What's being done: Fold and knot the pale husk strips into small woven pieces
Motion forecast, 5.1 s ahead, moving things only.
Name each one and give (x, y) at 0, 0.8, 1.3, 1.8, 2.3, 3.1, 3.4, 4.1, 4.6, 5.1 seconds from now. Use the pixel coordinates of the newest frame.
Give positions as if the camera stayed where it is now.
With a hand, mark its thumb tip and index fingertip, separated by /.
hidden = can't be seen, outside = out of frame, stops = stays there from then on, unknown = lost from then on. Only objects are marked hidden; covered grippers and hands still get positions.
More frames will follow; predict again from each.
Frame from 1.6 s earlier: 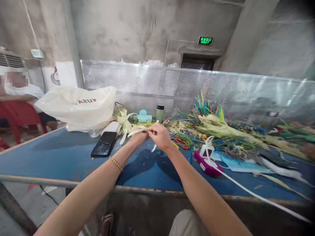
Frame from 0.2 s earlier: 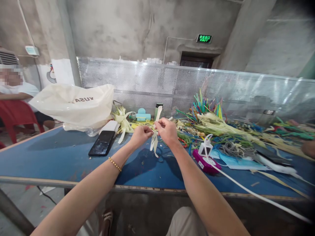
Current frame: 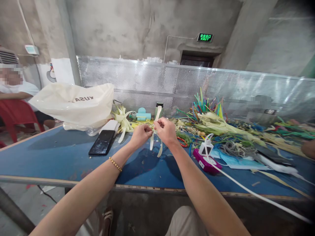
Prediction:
pale husk strips woven piece: (155, 130) (152, 127) (151, 127) (149, 125) (153, 127) stops
left hand: (151, 133)/(150, 135) (153, 129)/(150, 130) (153, 128)/(151, 131) (150, 126)/(147, 128) (155, 130)/(152, 130) (156, 133)/(150, 135) stops
right hand: (155, 122)/(155, 126) (155, 124)/(158, 132) (152, 131)/(151, 136) (149, 132)/(151, 136) (156, 123)/(154, 126) (153, 126)/(153, 128) (152, 125)/(155, 131) (156, 119)/(154, 131) (151, 129)/(155, 131) (155, 129)/(156, 130)

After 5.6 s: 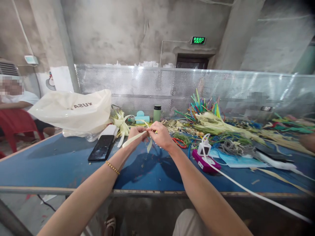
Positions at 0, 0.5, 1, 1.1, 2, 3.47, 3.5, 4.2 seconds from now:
left hand: (150, 133)/(149, 135) (148, 128)/(147, 128) (150, 127)/(151, 130) (148, 126)/(150, 130) (148, 127)/(145, 129) (154, 137)/(154, 138) stops
right hand: (149, 130)/(144, 131) (148, 128)/(150, 130) (148, 129)/(149, 132) (148, 129)/(148, 132) (145, 134)/(148, 137) (155, 128)/(157, 134) (155, 128)/(157, 134) (150, 127)/(154, 131)

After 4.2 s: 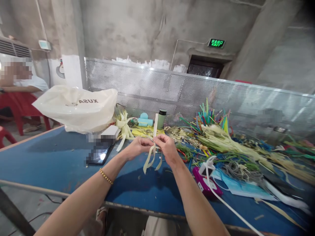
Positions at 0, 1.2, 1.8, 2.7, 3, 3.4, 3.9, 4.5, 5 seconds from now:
pale husk strips woven piece: (154, 146) (156, 146) (155, 148) (149, 155) (147, 161) (147, 157) (148, 159) (150, 162) (149, 158)
left hand: (156, 150)/(156, 151) (160, 151)/(159, 154) (160, 154)/(154, 157) (152, 154)/(146, 159) (149, 159)/(146, 164) (148, 157)/(143, 161) (148, 157)/(145, 162) (152, 162)/(146, 166) (151, 158)/(149, 161)
right hand: (153, 138)/(156, 142) (155, 137)/(157, 141) (154, 141)/(153, 144) (149, 156)/(151, 164) (149, 161)/(153, 170) (148, 158)/(148, 156) (150, 158)/(150, 159) (152, 159)/(151, 162) (152, 159)/(150, 159)

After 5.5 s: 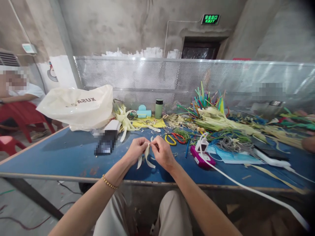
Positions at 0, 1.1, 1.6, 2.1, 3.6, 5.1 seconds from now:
pale husk strips woven piece: (149, 145) (151, 132) (152, 134) (151, 135) (148, 134) (146, 131)
left hand: (151, 143)/(149, 147) (150, 131)/(146, 138) (154, 137)/(152, 140) (153, 134)/(149, 140) (151, 133)/(148, 138) (146, 129)/(144, 133)
right hand: (152, 143)/(152, 147) (151, 131)/(154, 134) (153, 129)/(156, 134) (153, 129)/(158, 135) (150, 131)/(150, 131) (150, 131)/(149, 134)

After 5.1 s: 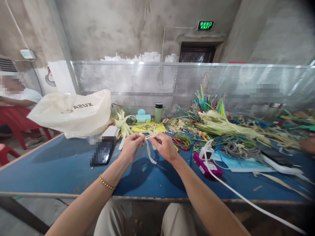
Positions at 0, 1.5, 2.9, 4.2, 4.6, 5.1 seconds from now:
pale husk strips woven piece: (146, 139) (140, 139) (154, 142) (147, 141) (148, 141) (150, 142)
left hand: (146, 136)/(143, 141) (141, 135)/(139, 137) (155, 143)/(151, 145) (148, 141)/(146, 140) (150, 141)/(147, 141) (153, 143)/(151, 140)
right hand: (150, 139)/(149, 141) (143, 145)/(141, 145) (156, 138)/(158, 139) (152, 141)/(153, 142) (151, 143)/(153, 147) (154, 136)/(151, 139)

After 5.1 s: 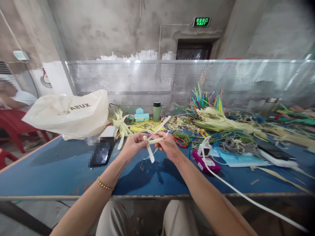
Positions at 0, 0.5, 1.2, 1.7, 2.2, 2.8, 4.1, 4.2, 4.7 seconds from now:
left hand: (151, 142)/(149, 139) (149, 143)/(146, 146) (144, 141)/(142, 143) (144, 141)/(142, 141) (145, 142)/(142, 142) (145, 141)/(143, 140) (144, 142)/(140, 143) (145, 143)/(141, 144) (150, 147)/(149, 143)
right hand: (152, 135)/(149, 137) (149, 140)/(148, 142) (150, 145)/(150, 146) (153, 143)/(149, 144) (155, 140)/(153, 142) (149, 142)/(151, 147) (150, 145)/(145, 144) (149, 143)/(147, 145) (150, 138)/(152, 142)

